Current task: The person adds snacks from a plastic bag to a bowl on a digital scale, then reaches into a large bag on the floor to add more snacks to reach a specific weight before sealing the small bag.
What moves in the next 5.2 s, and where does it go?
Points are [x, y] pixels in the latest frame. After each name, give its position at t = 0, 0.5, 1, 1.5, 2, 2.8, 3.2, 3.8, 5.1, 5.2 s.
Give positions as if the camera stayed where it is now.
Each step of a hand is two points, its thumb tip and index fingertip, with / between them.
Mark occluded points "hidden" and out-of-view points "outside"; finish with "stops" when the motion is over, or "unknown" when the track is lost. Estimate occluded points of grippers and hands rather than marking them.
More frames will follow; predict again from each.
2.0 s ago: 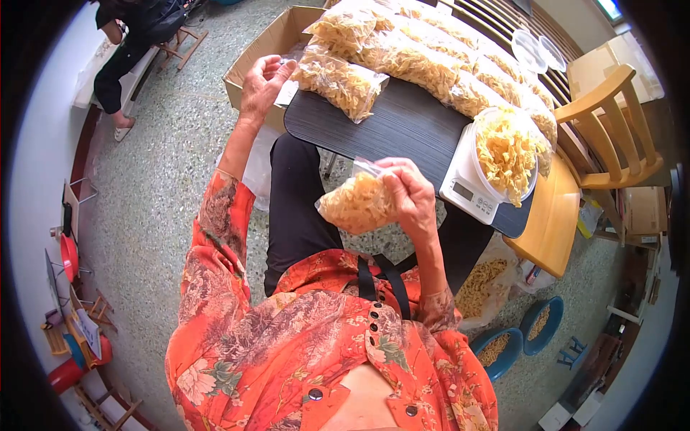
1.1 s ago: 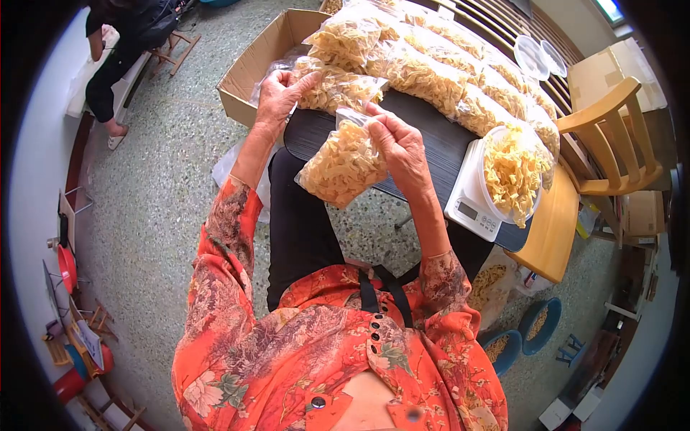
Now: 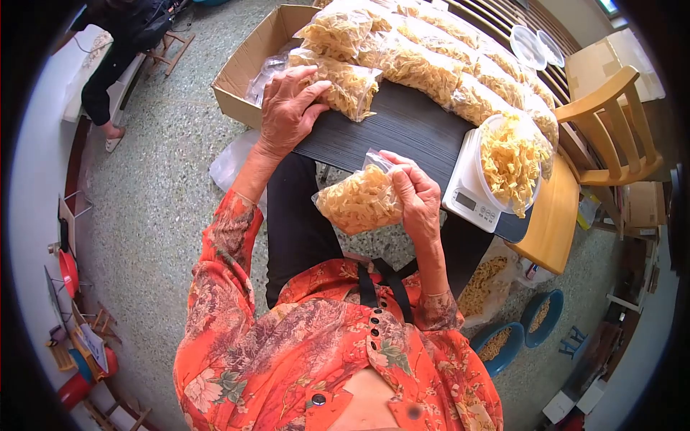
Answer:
clear zip bag filled with yellow snacks: [359, 200] [363, 200] [363, 188] [325, 138] [320, 125] [320, 126] [318, 124] [321, 125] [328, 128] [329, 127]
left hand: [323, 104]/[327, 85] [317, 109]/[319, 92] [309, 194]/[315, 166] [287, 128]/[288, 118] [266, 116]/[278, 113] [280, 113]/[282, 114] [277, 114]/[279, 114] [282, 114]/[282, 113] [339, 148]/[330, 106] [339, 148]/[330, 104]
right hand: [395, 170]/[384, 175] [397, 173]/[387, 178] [414, 165]/[400, 165] [369, 140]/[366, 147] [364, 135]/[358, 141] [355, 136]/[357, 144] [353, 133]/[355, 139] [356, 135]/[358, 140] [345, 113]/[354, 96] [339, 112]/[350, 93]

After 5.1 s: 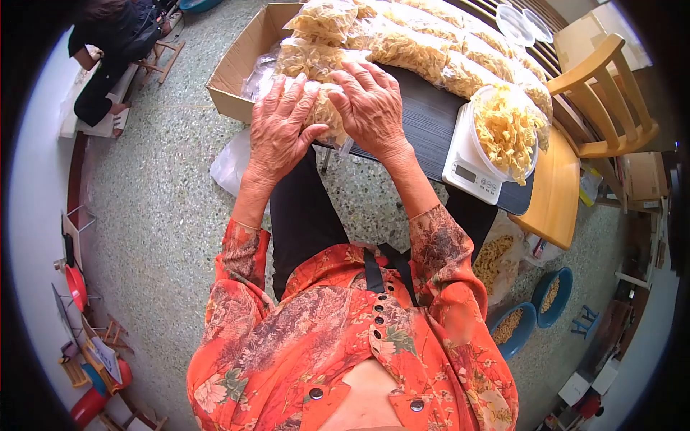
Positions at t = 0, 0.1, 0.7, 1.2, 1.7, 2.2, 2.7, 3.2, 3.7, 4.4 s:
left hand: [328, 129]/[316, 88] [328, 130]/[315, 86] [310, 84]/[308, 60] [315, 75]/[314, 62] [338, 88]/[342, 66] [390, 248]/[377, 246] [371, 231]/[367, 225] [364, 208]/[356, 205] [234, 213]/[235, 215] [256, 180]/[251, 186]
right hand: [330, 93]/[338, 76] [325, 92]/[335, 74] [312, 92]/[324, 65] [316, 94]/[327, 68] [387, 222]/[395, 210] [465, 275]/[461, 274] [447, 259]/[446, 259] [446, 220]/[440, 213] [432, 214]/[423, 208] [443, 215]/[436, 211]

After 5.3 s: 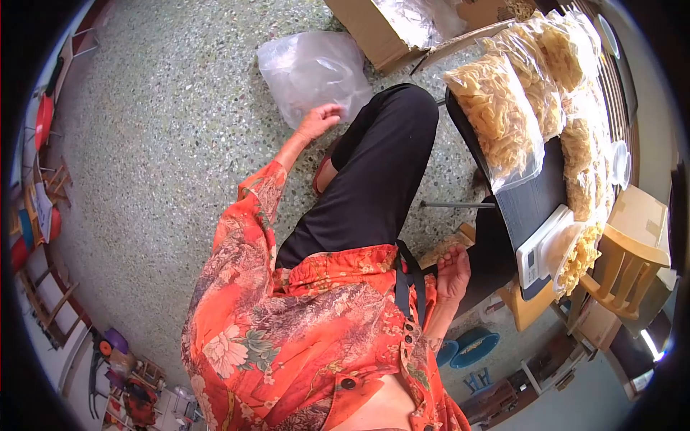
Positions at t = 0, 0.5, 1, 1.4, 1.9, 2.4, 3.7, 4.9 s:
empty clear zip bag: hidden hidden hidden hidden [309, 102] [305, 135] [422, 219] [463, 224]
left hand: [335, 115]/[338, 110] [306, 88]/[300, 95] [304, 96]/[300, 98] [308, 94]/[303, 94] [297, 92]/[293, 94] [272, 119]/[286, 101] [419, 202]/[422, 195] [308, 90]/[306, 86]
right hand: [464, 255]/[460, 246] [460, 252]/[456, 245] [457, 249]/[453, 242] [458, 249]/[454, 242] [457, 246]/[453, 239] [457, 235]/[451, 225] [451, 222]/[449, 208] [493, 250]/[488, 235]

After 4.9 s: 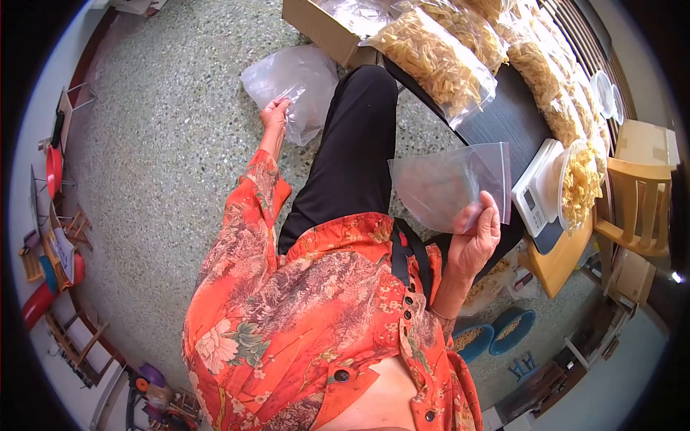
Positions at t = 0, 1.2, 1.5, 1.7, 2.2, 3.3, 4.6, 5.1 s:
empty clear zip bag: [453, 187] [439, 193] [458, 212] [452, 209] [457, 206] [448, 214] [446, 207] [436, 218]
left hand: [287, 99]/[285, 96] [416, 170]/[416, 159] [460, 202]/[469, 196] [448, 190]/[451, 188] [456, 204]/[474, 204] [429, 235]/[431, 226] [426, 221]/[434, 224] [426, 220]/[434, 220]
right hand: [494, 210]/[484, 194] [466, 206]/[464, 201] [467, 213]/[467, 212] [459, 223]/[480, 210] [456, 210]/[463, 221] [462, 210]/[462, 209] [429, 229]/[456, 205] [431, 225]/[445, 208]

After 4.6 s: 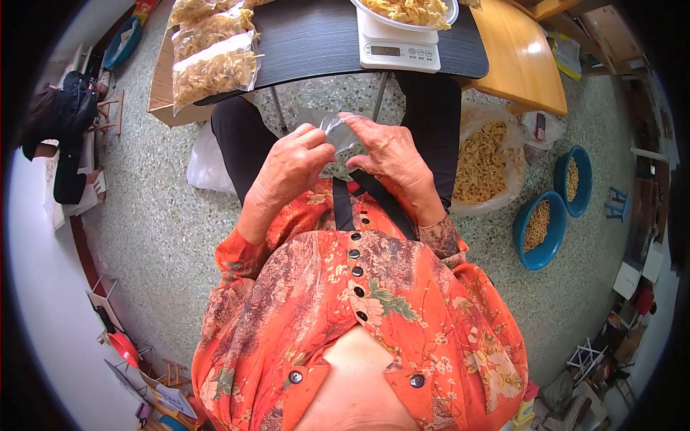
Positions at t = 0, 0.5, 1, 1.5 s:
empty clear zip bag: [335, 134] [341, 149] [342, 137] [339, 129]
left hand: [327, 162]/[331, 158] [327, 160]/[329, 155] [325, 155]/[326, 149] [319, 143]/[321, 139]
right hand: [350, 163]/[344, 123] [352, 158]/[348, 133] [352, 136]/[352, 132] [357, 130]/[356, 125]

